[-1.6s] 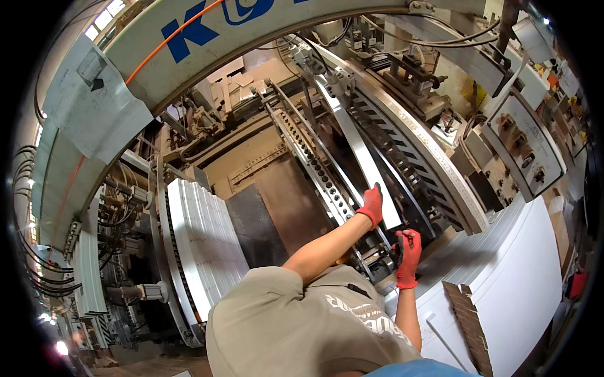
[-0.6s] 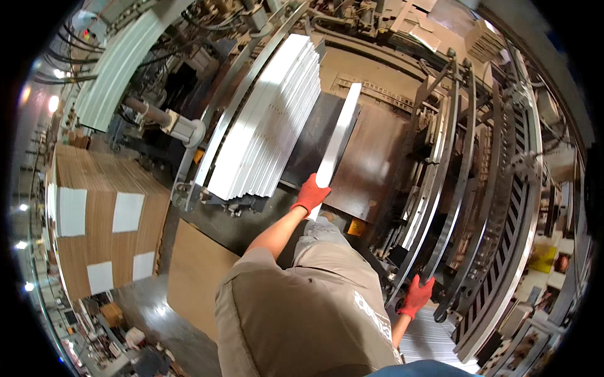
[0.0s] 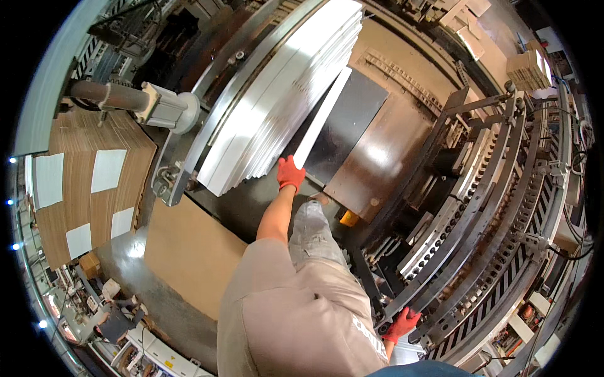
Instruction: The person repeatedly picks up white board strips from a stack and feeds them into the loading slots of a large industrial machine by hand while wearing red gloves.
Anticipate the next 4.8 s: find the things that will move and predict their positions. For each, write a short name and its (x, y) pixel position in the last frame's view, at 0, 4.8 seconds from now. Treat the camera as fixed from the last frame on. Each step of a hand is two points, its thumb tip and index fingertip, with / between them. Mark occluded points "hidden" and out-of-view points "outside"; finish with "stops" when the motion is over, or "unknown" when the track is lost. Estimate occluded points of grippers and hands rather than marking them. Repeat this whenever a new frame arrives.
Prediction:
left hand: (301, 169)/(293, 160) (296, 194)/(297, 196)

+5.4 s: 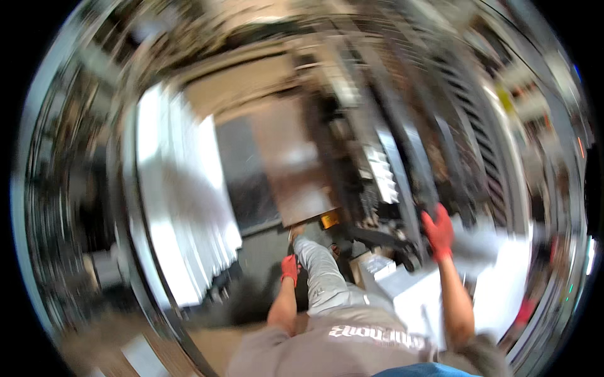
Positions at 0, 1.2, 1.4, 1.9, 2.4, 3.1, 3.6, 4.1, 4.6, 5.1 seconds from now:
long white board strip: hidden (429, 341) (424, 351) (489, 369) (430, 162) (430, 106) (438, 107) (427, 109) (430, 119) (430, 119)
left hand: (293, 255)/(296, 256) (384, 188)/(380, 185) (386, 197)/(375, 203) (463, 322)/(483, 303) (447, 191)/(442, 196) (425, 96)/(412, 81) (433, 92)/(415, 76) (422, 112)/(426, 120) (427, 107)/(428, 117) (435, 109)/(434, 119)
right hand: (426, 214)/(436, 203) (416, 309)/(406, 316) (401, 330)/(393, 333) (404, 342)/(400, 353) (428, 302)/(444, 306) (452, 194)/(468, 193) (465, 196)/(472, 201) (461, 193)/(463, 198) (422, 202)/(431, 196) (416, 205)/(427, 196)

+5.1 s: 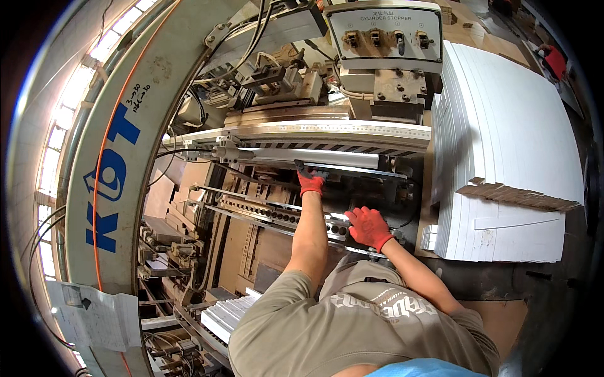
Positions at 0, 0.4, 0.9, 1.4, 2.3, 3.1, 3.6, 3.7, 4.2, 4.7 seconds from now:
long white board strip: (307, 156) (307, 156) (307, 156) (307, 156) (307, 156) (283, 184) (253, 236) (247, 252) (260, 309) (280, 314)
left hand: (294, 159)/(307, 155) (299, 161)/(307, 157) (297, 158)/(310, 152) (298, 157)/(312, 152) (331, 171)/(322, 159) (320, 196)/(323, 191) (284, 268)/(288, 266) (287, 284)/(285, 283) (295, 318)/(294, 322) (306, 320)/(303, 325)
right hand: (352, 230)/(350, 215) (353, 229)/(351, 214) (357, 224)/(358, 216) (357, 223)/(359, 214) (357, 203)/(363, 192) (369, 221)/(371, 216) (346, 235)/(345, 216) (349, 233)/(344, 214) (356, 220)/(354, 206) (365, 206)/(362, 199)

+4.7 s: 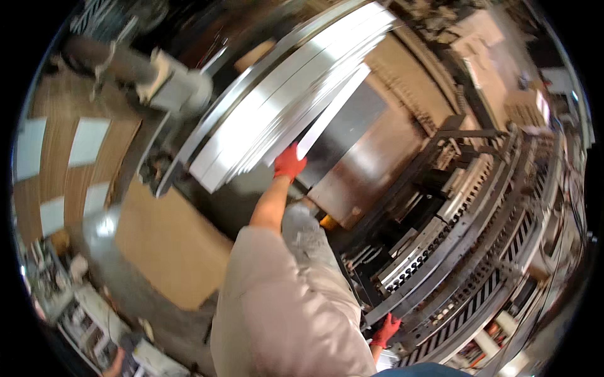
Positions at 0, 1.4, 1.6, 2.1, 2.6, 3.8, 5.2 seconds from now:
long white board strip: (324, 121) (308, 120) stops
long white board strip: hidden hidden hidden hidden hidden (283, 371) outside
left hand: (304, 159)/(295, 146) (289, 165)/(295, 169) (317, 140)/(320, 142) (316, 145)/(317, 147) (410, 296)/(417, 292) (413, 286)/(412, 278) (390, 344)/(406, 340)
right hand: (390, 313)/(394, 311) (396, 302)/(394, 306) (394, 303)/(392, 307) (386, 314)/(382, 319) (385, 317)/(385, 320) (301, 335)/(292, 334) (264, 359)/(258, 361)

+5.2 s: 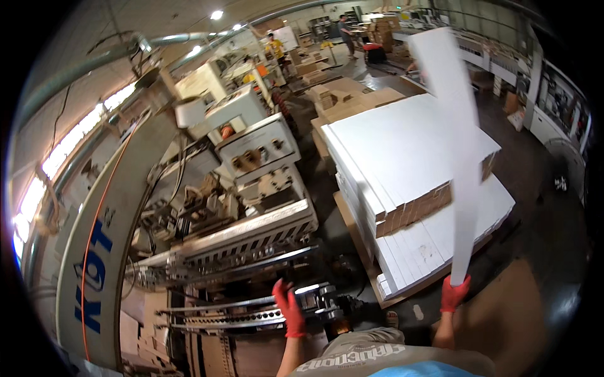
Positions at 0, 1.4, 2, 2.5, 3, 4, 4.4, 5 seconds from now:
long white board strip: (464, 156) (235, 265) (230, 262) (242, 261) stops
left hand: (295, 292)/(281, 280) (228, 266)/(221, 271) (222, 265)/(216, 271) (235, 268)/(241, 264) (233, 272)/(241, 266) (234, 270)/(243, 264) (236, 268)/(246, 262) (247, 269)/(254, 267)
right hand: (451, 277)/(459, 276) (298, 258)/(300, 244) (288, 255)/(292, 251) (295, 280)/(293, 273) (299, 305)/(297, 295) (298, 299)/(298, 292) (292, 294)/(293, 286) (287, 266)/(290, 257)

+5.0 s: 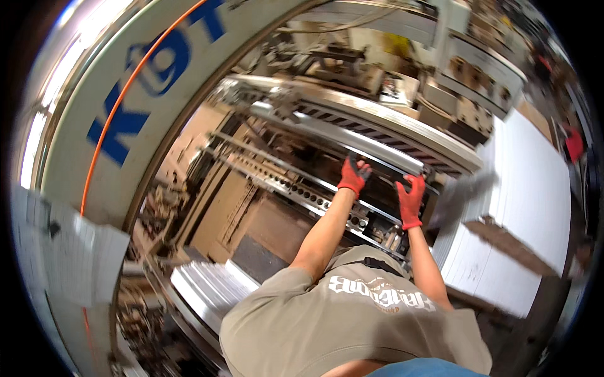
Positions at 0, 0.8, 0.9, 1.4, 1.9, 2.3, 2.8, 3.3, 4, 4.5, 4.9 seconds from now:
long white board strip: (340, 135) (306, 174) (288, 178) (236, 240) (258, 284) (269, 292) stops
left hand: (350, 152)/(358, 155) (310, 176)/(315, 179) (296, 182)/(298, 183) (263, 262)/(251, 268) (283, 302)/(277, 307) (289, 310)/(284, 316) (309, 291)/(304, 292) (327, 273)/(321, 269) (333, 299)/(327, 300) (340, 302)/(327, 299) (341, 304)/(334, 300)
right hand: (398, 185)/(406, 179) (381, 229)/(374, 219) (368, 231)/(360, 220) (338, 235)/(329, 218) (378, 229)/(377, 222) (386, 223)/(384, 219) (383, 224)/(381, 220) (372, 231)/(372, 225) (365, 229)/(362, 221) (364, 225)/(358, 216) (365, 227)/(359, 215)

